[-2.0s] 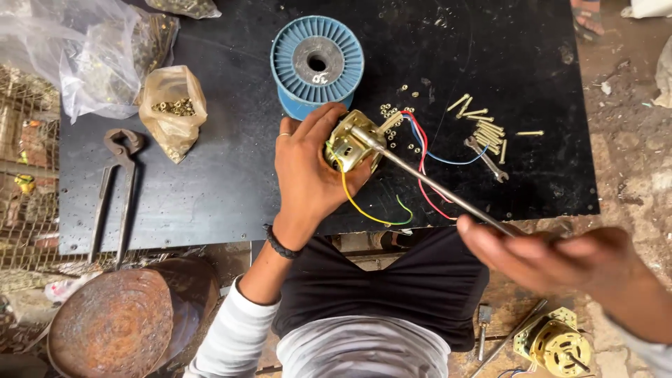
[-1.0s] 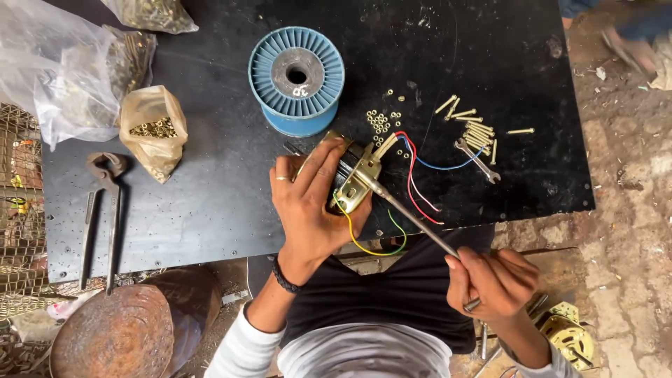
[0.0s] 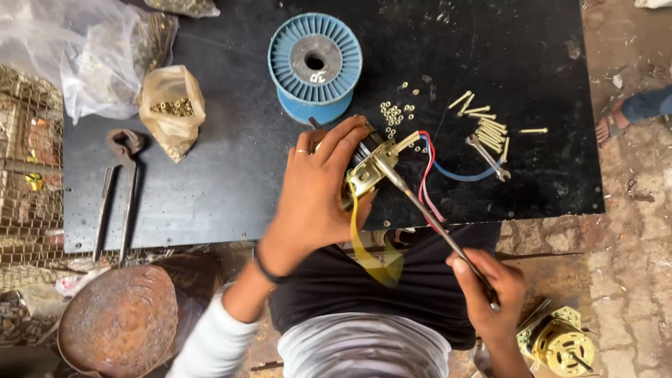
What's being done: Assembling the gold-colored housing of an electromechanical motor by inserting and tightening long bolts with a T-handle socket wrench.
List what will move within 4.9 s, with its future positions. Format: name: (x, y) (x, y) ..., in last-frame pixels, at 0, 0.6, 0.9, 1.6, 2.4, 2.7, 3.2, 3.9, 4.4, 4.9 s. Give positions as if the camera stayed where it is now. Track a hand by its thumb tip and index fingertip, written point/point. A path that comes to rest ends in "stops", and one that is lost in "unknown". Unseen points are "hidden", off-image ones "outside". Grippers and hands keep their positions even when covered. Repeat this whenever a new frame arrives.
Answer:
T-handle socket wrench: (428, 217) (463, 228) (487, 230) (422, 236) (419, 231) (420, 229) (428, 218) (431, 223) (434, 222) (437, 219)
left hand: (366, 196)/(362, 129) (374, 184)/(363, 147) (358, 180)/(357, 114) (374, 186)/(314, 150) (376, 184)/(334, 149) (373, 182)/(332, 148) (372, 179)/(331, 144) (371, 181)/(329, 144) (374, 182)/(336, 145) (377, 185)/(340, 147)
right hand: (457, 260)/(453, 258) (469, 272)/(463, 267) (488, 273)/(479, 268) (466, 266)/(466, 247) (501, 252)/(494, 219) (483, 272)/(481, 254) (489, 270)/(491, 246) (503, 274)/(514, 254) (523, 262)/(498, 264) (493, 269)/(512, 248)

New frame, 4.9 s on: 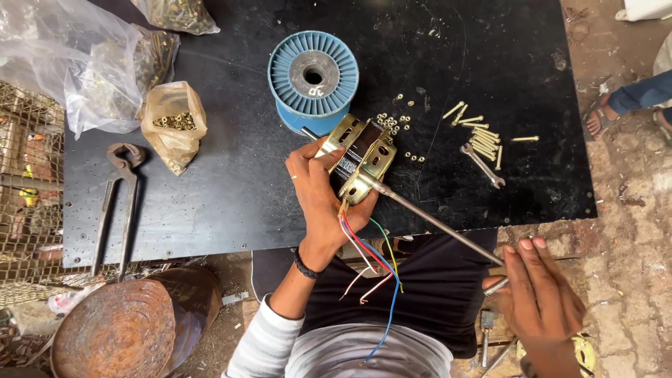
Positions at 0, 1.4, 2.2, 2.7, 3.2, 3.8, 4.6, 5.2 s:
gold motor with colored wires: (356, 158) (353, 153) (361, 160) (351, 150) (358, 154) (364, 156) (357, 144) (362, 169)
T-handle socket wrench: (435, 222) (433, 223) (426, 225) (417, 226) (429, 220) (426, 235) (416, 222) (450, 196)
left hand: (376, 189)/(339, 153) (373, 188)/(337, 149) (375, 191)/(346, 157) (370, 179)/(330, 143) (376, 186)/(344, 147) (378, 186)/(352, 151) (374, 183)/(342, 141) (420, 175)/(369, 146)
right hand: (491, 269)/(508, 249) (519, 272)/(506, 255) (466, 243)/(454, 263) (440, 292)/(444, 278) (456, 253)/(458, 232) (456, 258)/(450, 257) (456, 260)/(445, 268) (476, 233)/(465, 227)

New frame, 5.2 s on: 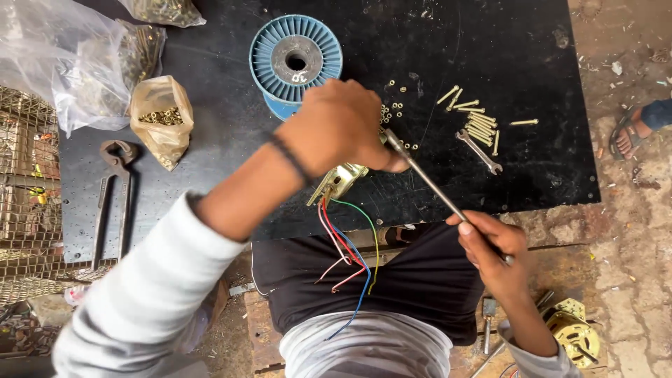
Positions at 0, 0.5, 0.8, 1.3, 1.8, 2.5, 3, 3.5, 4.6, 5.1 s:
gold motor with colored wires: (341, 163) (339, 156) (327, 147) (315, 171) (324, 162) (330, 159) (341, 164) (333, 156) (330, 149) (328, 146)
T-handle socket wrench: (436, 189) (424, 182) (423, 207) (387, 240) (393, 236) (401, 240) (402, 237) (412, 227) (400, 235) (392, 217)
left hand: (400, 169)/(349, 138) (345, 173)/(335, 126) (343, 183)/(307, 125) (346, 195)/(283, 177) (357, 184)/(295, 176) (358, 188)/(308, 164) (365, 190)/(315, 175) (361, 183)/(311, 165) (360, 171)/(306, 156) (358, 167)/(305, 150)
right hand: (461, 228)/(451, 221) (459, 209)/(458, 194) (466, 229)/(450, 210) (456, 250)/(444, 212) (420, 276)/(421, 255) (435, 282)/(460, 241) (457, 251)/(445, 226) (450, 264)/(463, 246) (428, 284)/(439, 270) (427, 265)/(431, 239)

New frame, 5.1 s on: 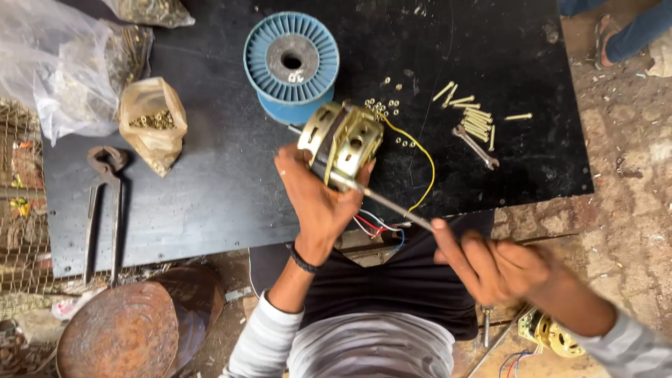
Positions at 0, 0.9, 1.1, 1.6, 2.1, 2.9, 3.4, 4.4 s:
T-handle socket wrench: (404, 213) (419, 217) (407, 208) (406, 232) (417, 212) (406, 201) (406, 227) (448, 201)
left hand: (369, 165)/(316, 149) (365, 161)/(313, 143) (366, 165)/(312, 147) (368, 177)/(317, 156) (367, 160)/(313, 144) (363, 159)/(308, 141) (367, 173)/(318, 151) (367, 174)/(310, 122)
right hand: (442, 259)/(445, 233) (470, 246)/(451, 260) (451, 237)/(435, 231) (440, 258)/(443, 250) (452, 235)/(445, 211) (457, 225)/(455, 208) (443, 249)/(449, 238) (483, 246)/(480, 234)

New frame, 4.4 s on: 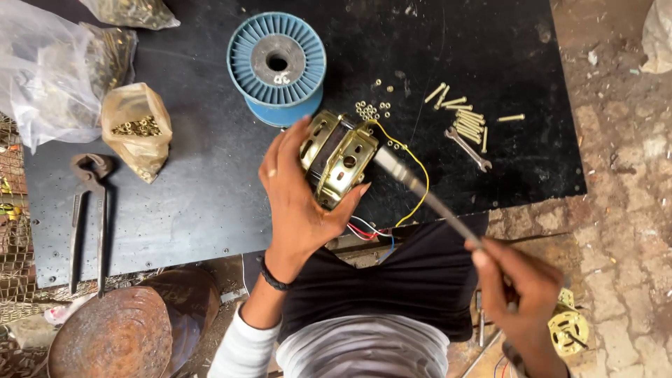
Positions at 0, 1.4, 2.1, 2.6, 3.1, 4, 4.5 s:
T-handle socket wrench: (441, 208) (431, 196) (433, 193) (441, 190) (440, 193) (439, 181) (451, 191)
left hand: (357, 185)/(296, 134) (354, 177)/(339, 111) (356, 180)/(355, 125) (355, 181)/(354, 128) (356, 183)/(359, 131) stops
right hand: (477, 254)/(473, 241) (495, 246)/(501, 216) (515, 239)/(495, 237) (511, 244)/(520, 218) (523, 221)/(503, 208) (523, 227)/(513, 206) (517, 237)/(521, 217)

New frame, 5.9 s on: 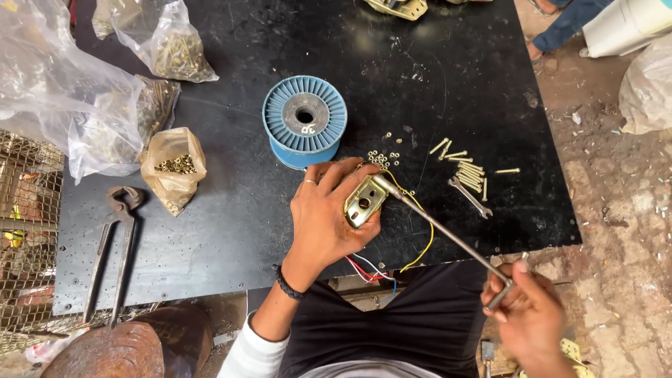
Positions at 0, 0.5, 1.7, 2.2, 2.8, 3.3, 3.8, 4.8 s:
T-handle socket wrench: (445, 230) (449, 225) (436, 228) (433, 225) (433, 203) (431, 229) (432, 242) (432, 252)
left hand: (373, 215)/(378, 172) (373, 219)/(377, 172) (370, 220)/(377, 174) (371, 218)/(375, 174) (368, 200)/(368, 165) (369, 214)/(373, 170) (370, 220)/(376, 176) (374, 226)/(384, 180)
right hand: (527, 273)/(505, 279) (515, 278)/(520, 255) (477, 260)/(470, 245) (480, 259)/(461, 263) (480, 250)/(467, 224) (466, 267)/(477, 250) (462, 270)/(462, 264) (465, 277)/(457, 293)

